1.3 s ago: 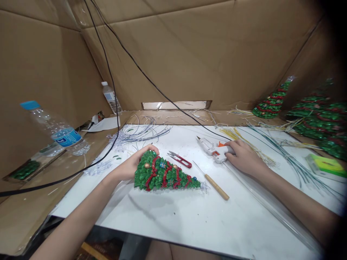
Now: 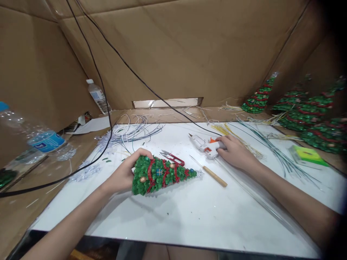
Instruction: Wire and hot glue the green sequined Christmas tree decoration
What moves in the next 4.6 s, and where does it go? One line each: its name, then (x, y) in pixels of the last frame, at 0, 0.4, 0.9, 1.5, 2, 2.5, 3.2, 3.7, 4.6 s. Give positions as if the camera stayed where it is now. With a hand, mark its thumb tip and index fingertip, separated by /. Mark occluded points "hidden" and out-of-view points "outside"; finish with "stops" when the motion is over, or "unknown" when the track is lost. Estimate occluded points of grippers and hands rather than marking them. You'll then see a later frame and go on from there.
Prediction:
thin gold wire: hidden hidden hidden (257, 152) (252, 130) (299, 115) (250, 141) (231, 160) (196, 191)
left hand: (152, 178)/(150, 161) (151, 177)/(150, 160) (151, 176)/(149, 160) (151, 174)/(149, 159) (150, 174)/(149, 159) (150, 173)/(150, 159) (152, 173)/(152, 158) (146, 169)/(147, 151) (189, 214)/(193, 203)
right hand: (219, 148)/(215, 142) (219, 146)/(216, 139) (246, 139)/(246, 139) (262, 155)/(263, 155) (255, 128)/(255, 131) (324, 89)/(326, 106) (292, 116)/(279, 128) (266, 137)/(257, 144) (217, 188)/(211, 182)

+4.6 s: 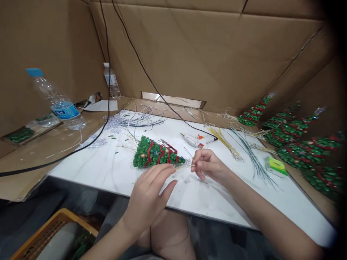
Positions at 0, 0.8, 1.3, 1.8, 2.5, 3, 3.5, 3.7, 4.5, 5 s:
awl with wooden handle: hidden hidden (198, 158) (196, 170) (191, 175) (193, 175) (197, 175) (196, 175) (195, 175) (198, 173)
thin gold wire: (182, 167) (169, 181) (170, 182) (180, 183) (179, 183) (180, 182) (180, 182) (180, 183) (181, 183) (183, 181)
left hand: (174, 181)/(178, 172) (175, 180)/(178, 184) (174, 181)/(177, 186) (176, 181)/(178, 187) (177, 181)/(179, 185) (177, 179)/(179, 185) (177, 181)/(179, 185) (177, 182)/(179, 186) (179, 183)/(180, 189) (181, 182)/(184, 184)
right hand: (197, 165)/(194, 165) (195, 165)/(194, 161) (199, 162)/(192, 154) (198, 169)/(194, 171) (192, 175)/(188, 177) (196, 175)/(193, 176) (201, 175)/(197, 173) (198, 174)/(195, 174) (196, 172)/(193, 173) (201, 169)/(198, 172)

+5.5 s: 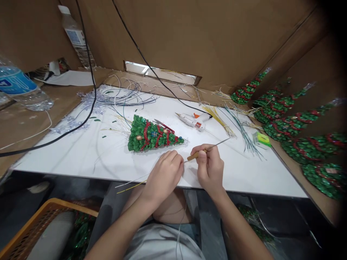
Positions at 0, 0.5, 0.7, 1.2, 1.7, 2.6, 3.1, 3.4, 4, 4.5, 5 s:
right hand: (199, 151)/(196, 152) (194, 152)/(192, 154) (193, 154)/(190, 156) (195, 155)/(192, 156) (199, 151)/(196, 152) (202, 149)/(198, 152) (190, 155)/(188, 158) (190, 155)/(187, 156) (194, 149)/(190, 155) (190, 146)/(193, 159) (190, 142)/(194, 158)

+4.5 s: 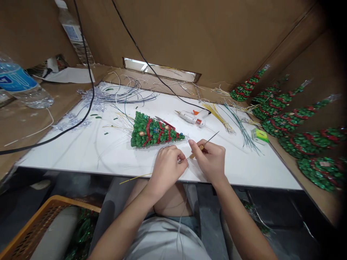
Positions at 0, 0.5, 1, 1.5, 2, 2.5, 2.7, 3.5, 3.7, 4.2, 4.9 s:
awl with wooden handle: (200, 148) (198, 147) (202, 151) (198, 149) (200, 150) (208, 143) (209, 142) (206, 150) stops
thin gold wire: (186, 159) (187, 159) (187, 159) (187, 158) (187, 158) (183, 158) (178, 164) (187, 136) (184, 134) (189, 125) (183, 133)
left hand: (182, 160)/(185, 162) (184, 160)/(186, 162) (184, 160)/(186, 162) (184, 159)/(186, 162) (184, 160)/(186, 162) (193, 153)/(186, 158) (190, 152)/(180, 158) (170, 154)/(165, 157) (163, 153)/(160, 155) (120, 126)/(122, 123) (128, 125)/(129, 121)
right hand: (190, 141)/(194, 154) (191, 138)/(195, 153) (194, 141)/(195, 155) (193, 143)/(194, 157) (194, 141)/(195, 155) (204, 143)/(202, 143) (202, 139)/(199, 139) (221, 110)/(213, 115) (171, 148)/(170, 144) (167, 125)/(163, 127) (167, 134)/(162, 135)

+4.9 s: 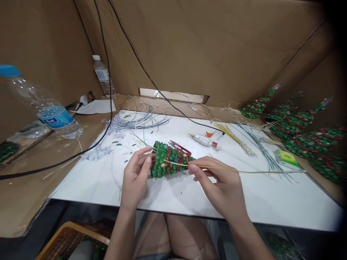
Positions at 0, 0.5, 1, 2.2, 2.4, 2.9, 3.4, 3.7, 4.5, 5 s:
white hot glue gun with orange trigger: (207, 141) (207, 141) (207, 141) (207, 141) (208, 142) (210, 140) (217, 133) (208, 151) (204, 162) (204, 164)
thin gold wire: (209, 168) (207, 159) (192, 156) hidden hidden hidden hidden hidden hidden hidden
left hand: (151, 156)/(151, 150) (152, 156)/(150, 147) (150, 158)/(152, 145) (138, 155)/(140, 140) (154, 161)/(154, 145) (154, 162)/(150, 146) (156, 163)/(148, 145) stops
right hand: (192, 167)/(187, 168) (180, 160)/(174, 164) (174, 159)/(172, 152) (220, 139)/(207, 136) (219, 139)/(206, 138) (222, 138)/(213, 135) (202, 150)/(214, 153) (200, 158)/(216, 168) (201, 164)/(204, 164) (199, 166)/(205, 165)

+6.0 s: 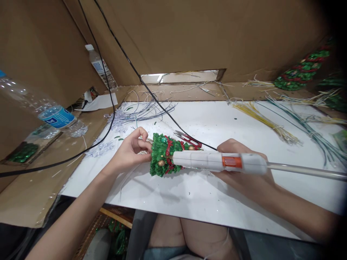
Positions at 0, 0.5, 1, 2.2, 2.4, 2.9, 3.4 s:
white hot glue gun with orange trigger: (218, 162) (218, 160) (214, 152) (218, 137) (217, 137) (215, 135) (219, 134)
right hand: (212, 161)/(219, 161) (214, 160)/(218, 161) (211, 158)/(217, 156) (212, 146)/(223, 149) (212, 144)/(228, 150) (213, 144)/(230, 145) (217, 146)/(233, 145)

